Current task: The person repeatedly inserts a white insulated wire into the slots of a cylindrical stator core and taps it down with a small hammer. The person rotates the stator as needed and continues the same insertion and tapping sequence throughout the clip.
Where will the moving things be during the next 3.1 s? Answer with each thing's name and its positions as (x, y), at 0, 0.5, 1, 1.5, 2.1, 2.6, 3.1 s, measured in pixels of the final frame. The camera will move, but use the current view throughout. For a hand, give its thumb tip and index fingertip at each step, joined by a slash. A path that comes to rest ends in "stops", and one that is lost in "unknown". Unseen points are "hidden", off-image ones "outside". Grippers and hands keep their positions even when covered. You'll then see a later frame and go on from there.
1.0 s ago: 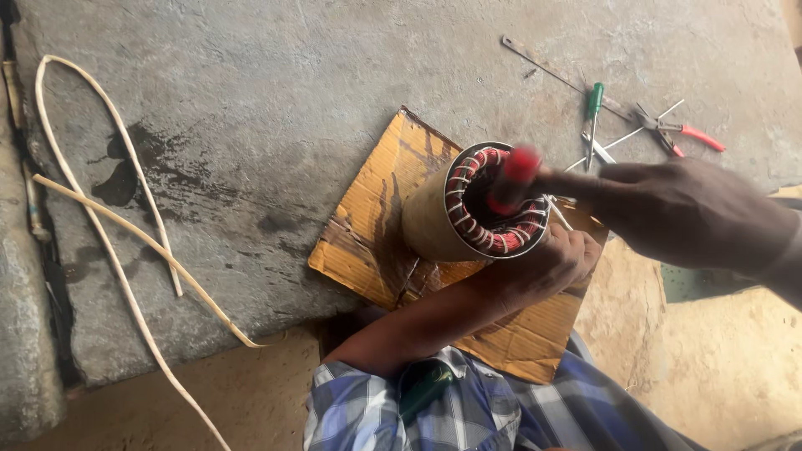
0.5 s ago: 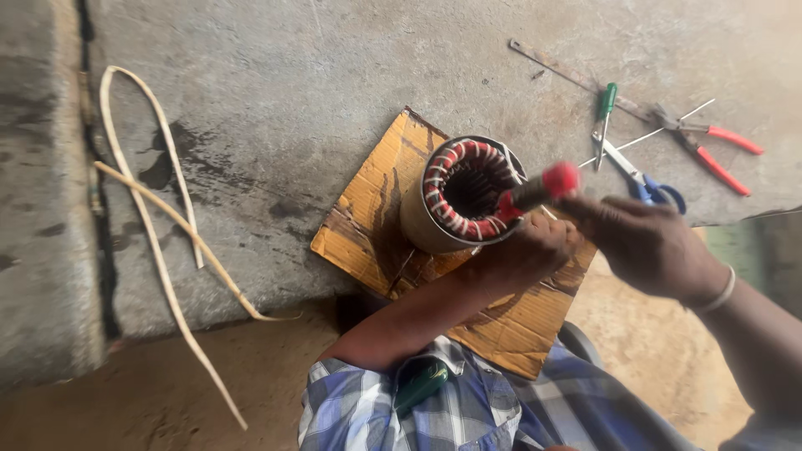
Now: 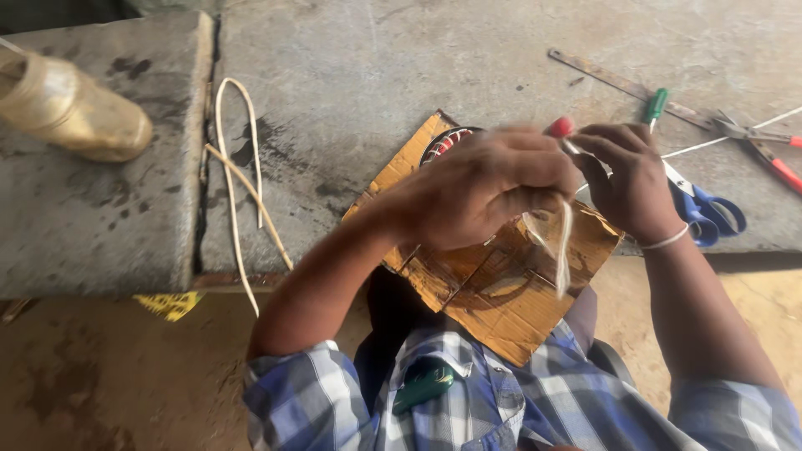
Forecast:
small red-tipped hammer: (576, 150) (592, 204) stops
thin white binding cord: (563, 238) (573, 279) (509, 238) (515, 232) (426, 115) (403, 103) hidden
left hand: (571, 209)/(576, 207) (586, 205)/(620, 186) (496, 184)/(494, 173) (498, 181)/(502, 170) (424, 74)/(407, 42) (355, 16)/(375, 7) (521, 40)/(519, 31)
right hand: (578, 158)/(572, 139) (529, 215)/(528, 210) (530, 211)/(524, 210) (528, 211)/(517, 205) (521, 218)/(511, 198) (503, 212)/(506, 188) (584, 76)/(570, 91)

